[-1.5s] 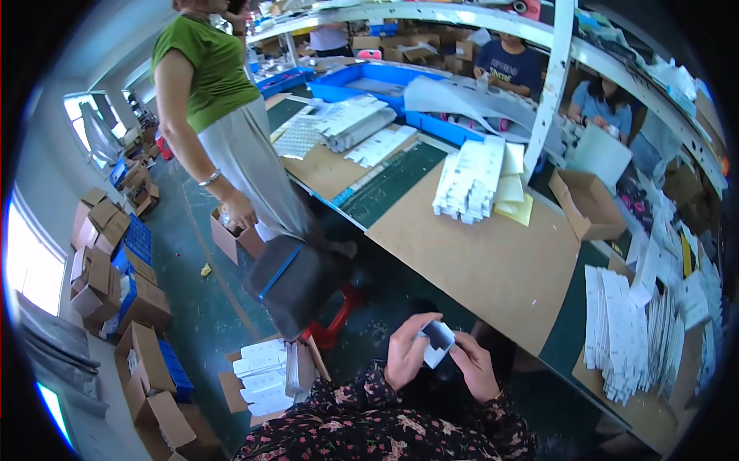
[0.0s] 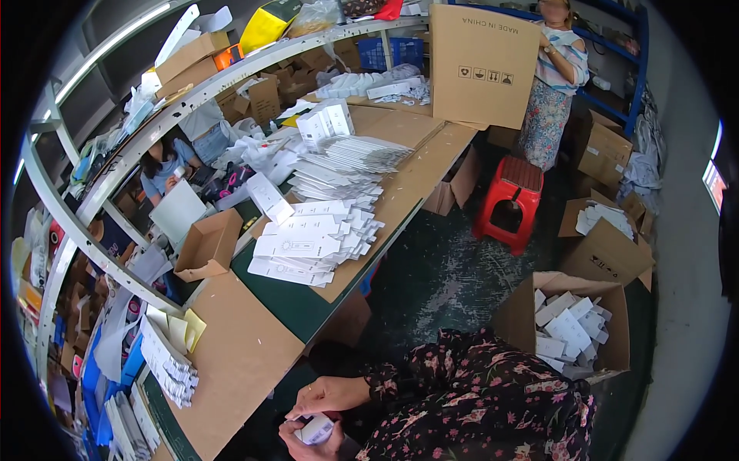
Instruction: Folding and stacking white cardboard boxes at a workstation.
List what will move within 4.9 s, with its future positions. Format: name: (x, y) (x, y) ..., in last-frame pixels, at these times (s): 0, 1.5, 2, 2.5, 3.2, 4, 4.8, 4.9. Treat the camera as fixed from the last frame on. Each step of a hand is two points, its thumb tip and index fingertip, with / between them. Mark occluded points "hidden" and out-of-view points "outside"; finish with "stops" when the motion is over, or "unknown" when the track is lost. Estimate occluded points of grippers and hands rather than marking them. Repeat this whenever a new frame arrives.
white cardboard box: (314, 430) (324, 424) (321, 422) (323, 417) (285, 387) (239, 235) stops
white cardboard box: hidden hidden hidden hidden (279, 247) (309, 234) (316, 247) (300, 268)
left hand: (336, 424)/(300, 421) (346, 426)/(289, 406) (343, 422)/(285, 400) (344, 423)/(288, 399) (294, 424)/(250, 422) (309, 429)/(296, 422) (324, 419)/(310, 412) (326, 417)/(307, 408)
right hand: (305, 414)/(298, 416) (320, 423)/(310, 411) (316, 419)/(309, 408) (329, 428)/(311, 404) (299, 375)/(282, 350) (345, 236)/(350, 213) (351, 242)/(353, 225) (342, 255)/(342, 237)

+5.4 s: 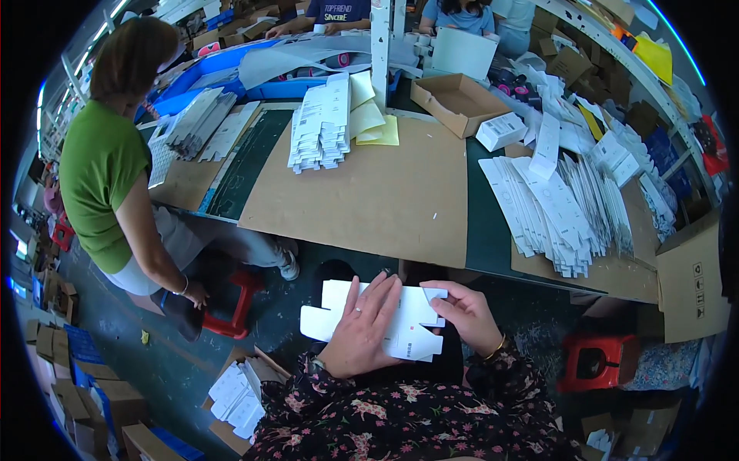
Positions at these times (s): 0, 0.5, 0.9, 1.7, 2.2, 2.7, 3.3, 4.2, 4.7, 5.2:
white cardboard box: (379, 319) (408, 323) (417, 329) (409, 310) (403, 301) (393, 304) (379, 307) (404, 316) (396, 322) (408, 327)
left hand: (407, 350)/(402, 283) (398, 356)/(401, 288) (401, 353)/(398, 301) (360, 291)/(351, 265) (408, 325)/(392, 279) (396, 313)/(389, 279) (371, 303)/(373, 270) (417, 345)/(413, 295) (403, 345)/(384, 306) (398, 351)/(395, 298)
right hand: (433, 304)/(424, 286) (417, 321)/(411, 297) (414, 313)/(416, 301) (413, 321)/(407, 301) (408, 330)/(410, 288) (398, 329)/(402, 285) (399, 325)/(394, 292) (424, 302)/(421, 295) (401, 315)/(392, 301) (395, 328)/(399, 312)

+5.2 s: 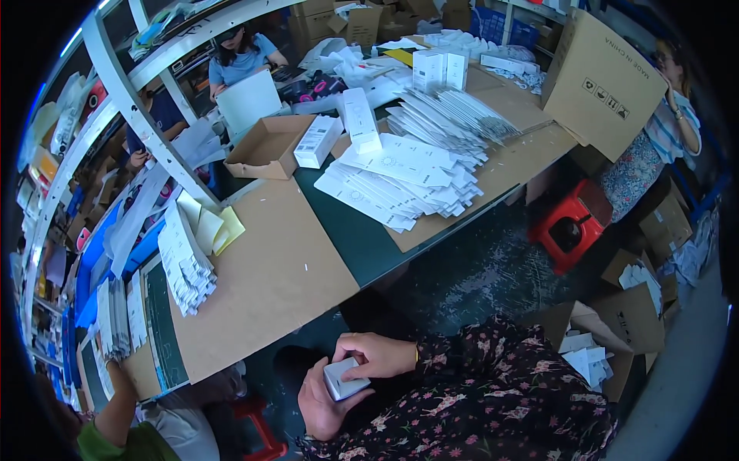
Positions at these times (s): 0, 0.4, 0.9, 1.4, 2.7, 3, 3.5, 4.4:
white cardboard box: (345, 378) (346, 377) (348, 374) (344, 376) (368, 92) stops
white cardboard box: (406, 158) (406, 158) (406, 158) (406, 158) (403, 158) (403, 160) (408, 167) (324, 386)
left hand: (369, 391)/(325, 359) (369, 387)/(323, 355) (371, 387)/(322, 349) (367, 385)/(312, 348) (330, 373)/(313, 357) (339, 370)/(330, 357) (342, 371)/(334, 359) (366, 383)/(297, 353)
right hand: (347, 379)/(341, 365) (345, 376)/(340, 361) (348, 375)/(342, 361) (342, 373)/(334, 358) (430, 173)/(439, 161) (435, 191)/(450, 175) (462, 188)/(469, 175) (346, 360)/(319, 333)

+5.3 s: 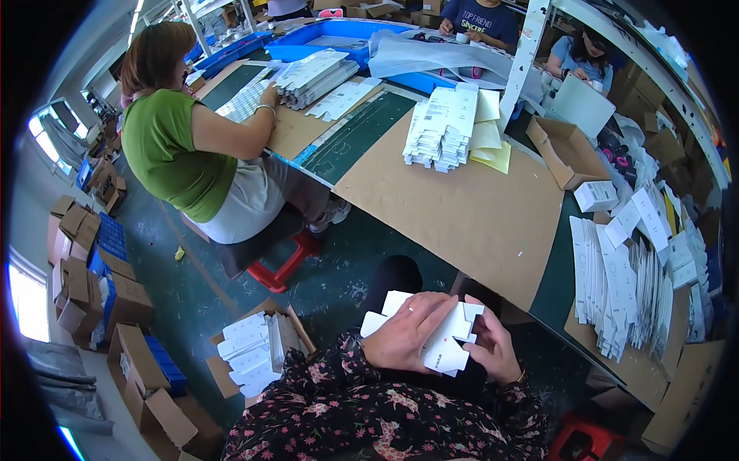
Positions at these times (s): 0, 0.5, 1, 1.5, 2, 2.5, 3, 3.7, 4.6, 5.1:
white cardboard box: (425, 331) (431, 338) (449, 325) (447, 297) (444, 301) (436, 312) (467, 325) (450, 325) (456, 333) (574, 263)
left hand: (440, 367)/(455, 296) (446, 375)/(465, 313) (439, 349)/(453, 296) (445, 318)/(444, 268) (439, 307)/(445, 270) (421, 302)/(439, 270) (461, 345)/(470, 297) (441, 358)/(451, 298) (441, 349)/(467, 301) (442, 306)/(452, 278)
right hand: (463, 345)/(468, 299) (471, 333)/(474, 304) (460, 340)/(463, 307) (459, 320)/(465, 304) (446, 328)/(467, 289) (454, 328)/(456, 304) (479, 316)/(482, 307) (463, 328)/(464, 309) (445, 347)/(463, 312) (576, 313)/(587, 296)

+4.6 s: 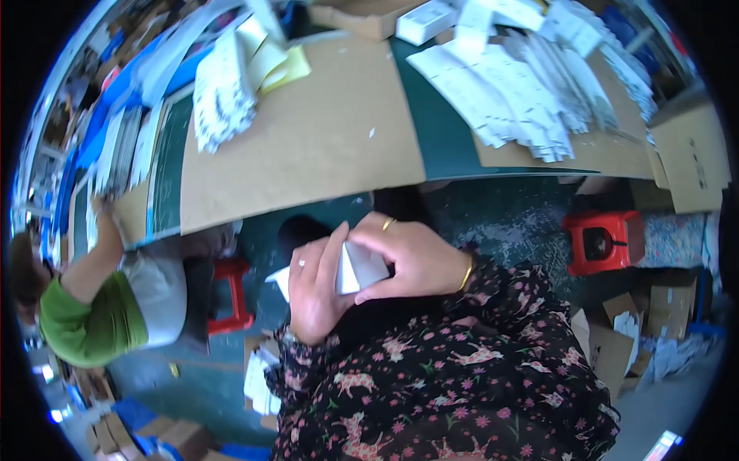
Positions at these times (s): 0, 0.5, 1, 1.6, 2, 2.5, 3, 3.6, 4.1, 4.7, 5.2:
white cardboard box: (356, 267) (414, 102) (543, 88) (459, 136) (455, 127) (519, 98) (537, 45) (503, 32) stops
white cardboard box: hidden hidden hidden hidden hidden hidden hidden (517, 83) (525, 92) (491, 166) (365, 246)
left hand: (369, 283)/(342, 227) (331, 247)/(307, 221) (357, 243)/(352, 219) (375, 202)/(365, 168) (352, 211)/(348, 186) (343, 222)/(338, 202) (353, 228)/(349, 210) (352, 229)/(351, 212) (346, 223)/(343, 207) (418, 265)/(416, 193) (368, 258)/(349, 214)
right hand: (364, 284)/(348, 240) (474, 146)/(476, 118) (552, 143)/(576, 134) (516, 185)/(543, 191) (484, 181)/(523, 155) (522, 156)/(544, 145) (542, 73)/(552, 72) (524, 117)/(546, 108) (523, 127)/(538, 117) (477, 260)/(482, 255) (410, 349)/(416, 360)

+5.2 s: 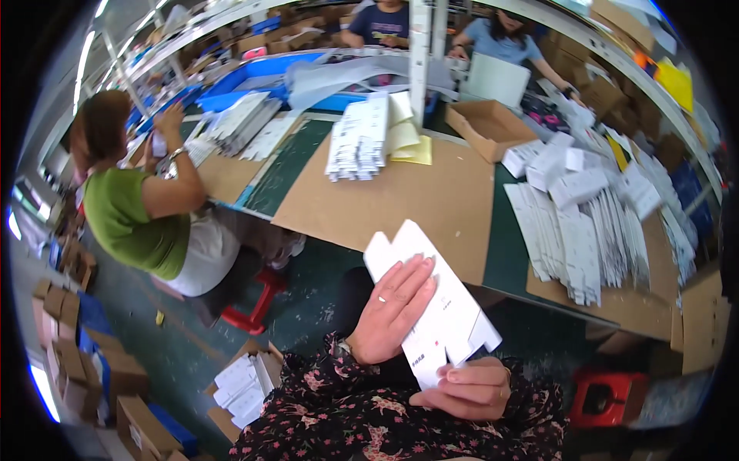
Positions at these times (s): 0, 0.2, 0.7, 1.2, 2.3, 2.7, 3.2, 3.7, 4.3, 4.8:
white cardboard box: (432, 302) (379, 289) (366, 297) (363, 317) (376, 326) (400, 312) (372, 302) (363, 293) (357, 300) (379, 305)
left hand: (423, 317)/(434, 276) (379, 307)/(389, 270) (376, 314)/(387, 277) (391, 340)/(375, 273) (398, 353)/(399, 291) (394, 339)/(389, 284) (358, 311)/(349, 267) (358, 305)/(352, 265) (349, 295)/(345, 259) (382, 305)/(386, 272)
right hand: (424, 390)/(430, 393) (416, 348)/(427, 339) (414, 305)/(422, 262) (412, 315)/(412, 284) (422, 314)/(414, 297) (422, 301)/(416, 291) (400, 324)/(394, 295) (374, 320)/(372, 279) (371, 326)/(368, 286) (401, 300)/(395, 296)

